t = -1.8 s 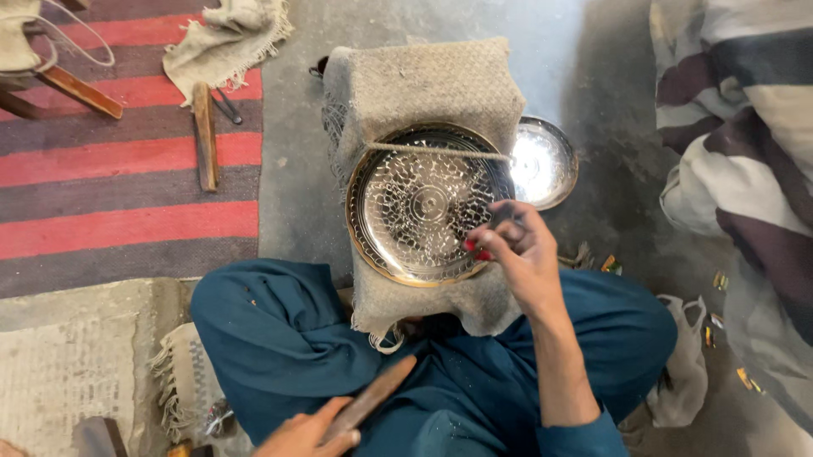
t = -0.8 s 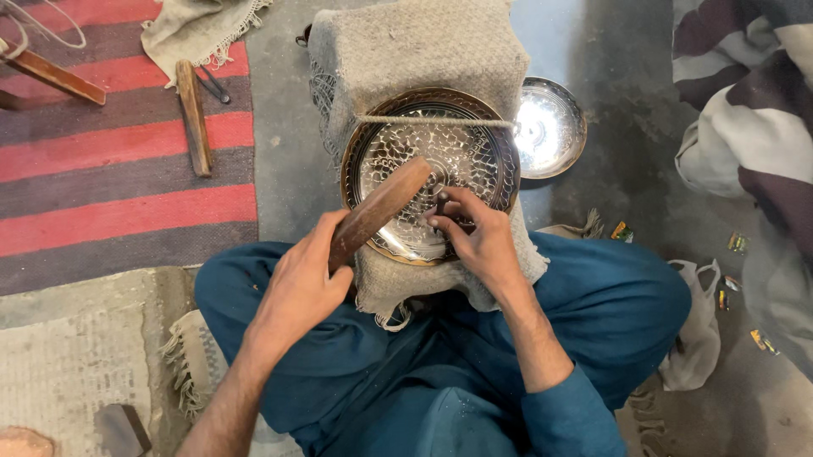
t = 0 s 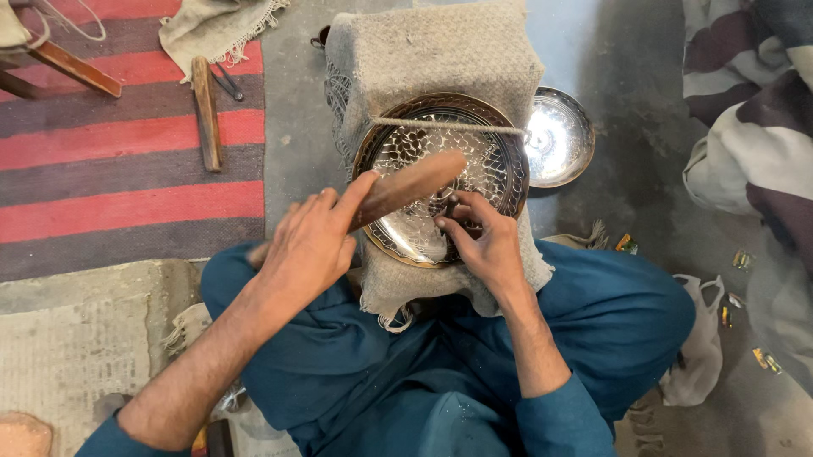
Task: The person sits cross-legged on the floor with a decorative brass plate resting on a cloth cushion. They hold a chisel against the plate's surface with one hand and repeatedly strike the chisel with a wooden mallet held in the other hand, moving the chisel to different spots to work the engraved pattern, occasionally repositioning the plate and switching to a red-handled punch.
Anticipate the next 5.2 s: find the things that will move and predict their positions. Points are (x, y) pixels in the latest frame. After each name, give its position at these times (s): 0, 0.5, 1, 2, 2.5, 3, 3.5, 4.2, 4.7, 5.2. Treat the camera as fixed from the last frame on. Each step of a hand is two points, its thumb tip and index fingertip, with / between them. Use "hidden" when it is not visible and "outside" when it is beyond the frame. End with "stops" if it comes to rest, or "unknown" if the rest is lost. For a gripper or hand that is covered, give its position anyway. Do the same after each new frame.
wooden mallet stick: (362, 208) (348, 211) (364, 198) (360, 198) (344, 199) (358, 215) (351, 211) (364, 193) (343, 209) (347, 203)
left hand: (338, 229)/(373, 173) (336, 231)/(365, 172) (333, 222)/(367, 169) (341, 226)/(366, 164) (336, 211)/(373, 156) (342, 251)/(356, 187) (345, 235)/(371, 169) (336, 222)/(368, 170) (339, 221)/(367, 168) (329, 222)/(364, 171)

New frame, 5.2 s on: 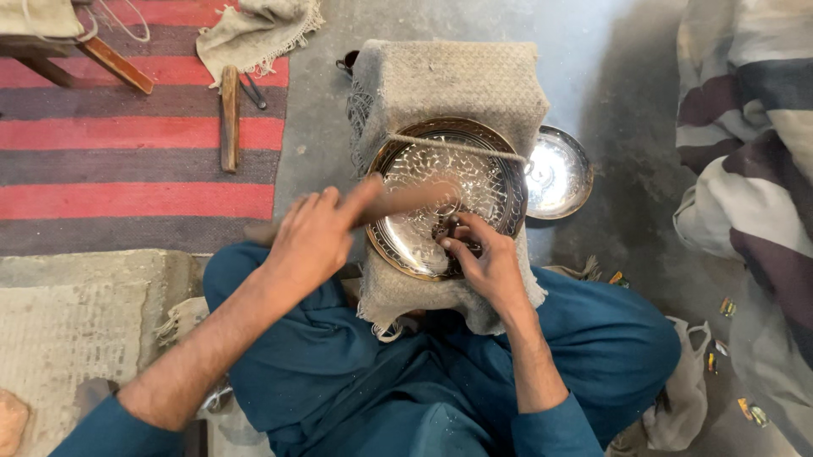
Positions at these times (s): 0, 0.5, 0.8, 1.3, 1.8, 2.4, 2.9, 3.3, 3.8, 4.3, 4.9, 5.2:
wooden mallet stick: (354, 212) (354, 211) (339, 215) (357, 262) (358, 254) (355, 255) (357, 245) (359, 240) (350, 251) (359, 235) (345, 270) (360, 267)
small metal chisel: (451, 227) (449, 230) (457, 220) (442, 226) (442, 225) (447, 225) (440, 221) (440, 221) (441, 224) (443, 219) (434, 227) (435, 226)
left hand: (335, 229)/(374, 184) (351, 218)/(389, 169) (336, 220)/(375, 178) (361, 303)/(352, 250) (353, 288)/(345, 230) (355, 275)/(359, 215) (351, 276)/(358, 217) (348, 271)/(359, 216) (348, 269)/(356, 212) (360, 270)/(346, 205) (346, 286)/(347, 226) (361, 298)/(348, 240)
right hand: (446, 244)/(451, 219) (448, 236)/(455, 219) (451, 233)/(460, 212) (448, 241)/(441, 214) (447, 240)/(441, 212) (445, 238)/(442, 215) (447, 238)/(439, 214) (446, 238)/(440, 215) (446, 239)/(439, 213) (443, 235)/(442, 211) (441, 240)/(431, 217) (444, 240)/(431, 215)

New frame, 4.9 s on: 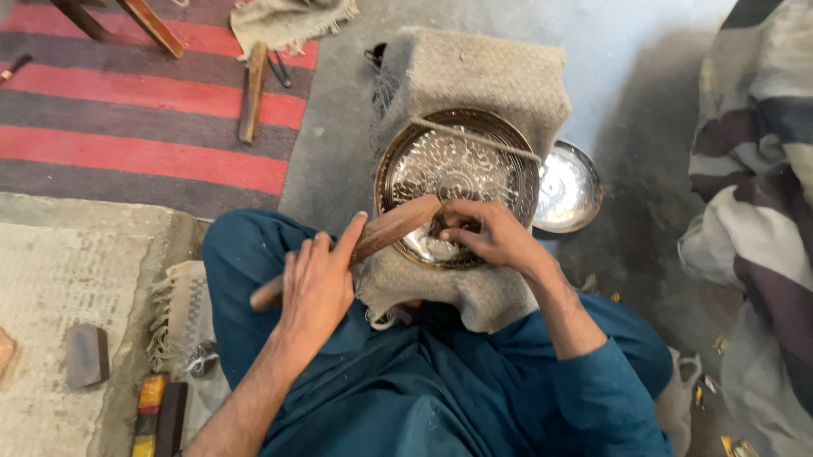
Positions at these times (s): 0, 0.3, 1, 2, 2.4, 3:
wooden mallet stick: (347, 251) (362, 251) (355, 260) (278, 287) (288, 280) (307, 242)
small metal chisel: (440, 222) (441, 221) (438, 228) (560, 191) (556, 225) (576, 220)
left hand: (345, 268)/(355, 208) (358, 281)/(354, 222) (349, 283)/(349, 222) (295, 300)/(278, 263) (303, 292)/(291, 257) (322, 270)/(320, 245)
right hand: (445, 236)/(438, 212) (449, 236)/(439, 210) (445, 244)/(432, 222) (536, 173)/(557, 175) (551, 233)/(554, 218) (569, 215)/(584, 207)

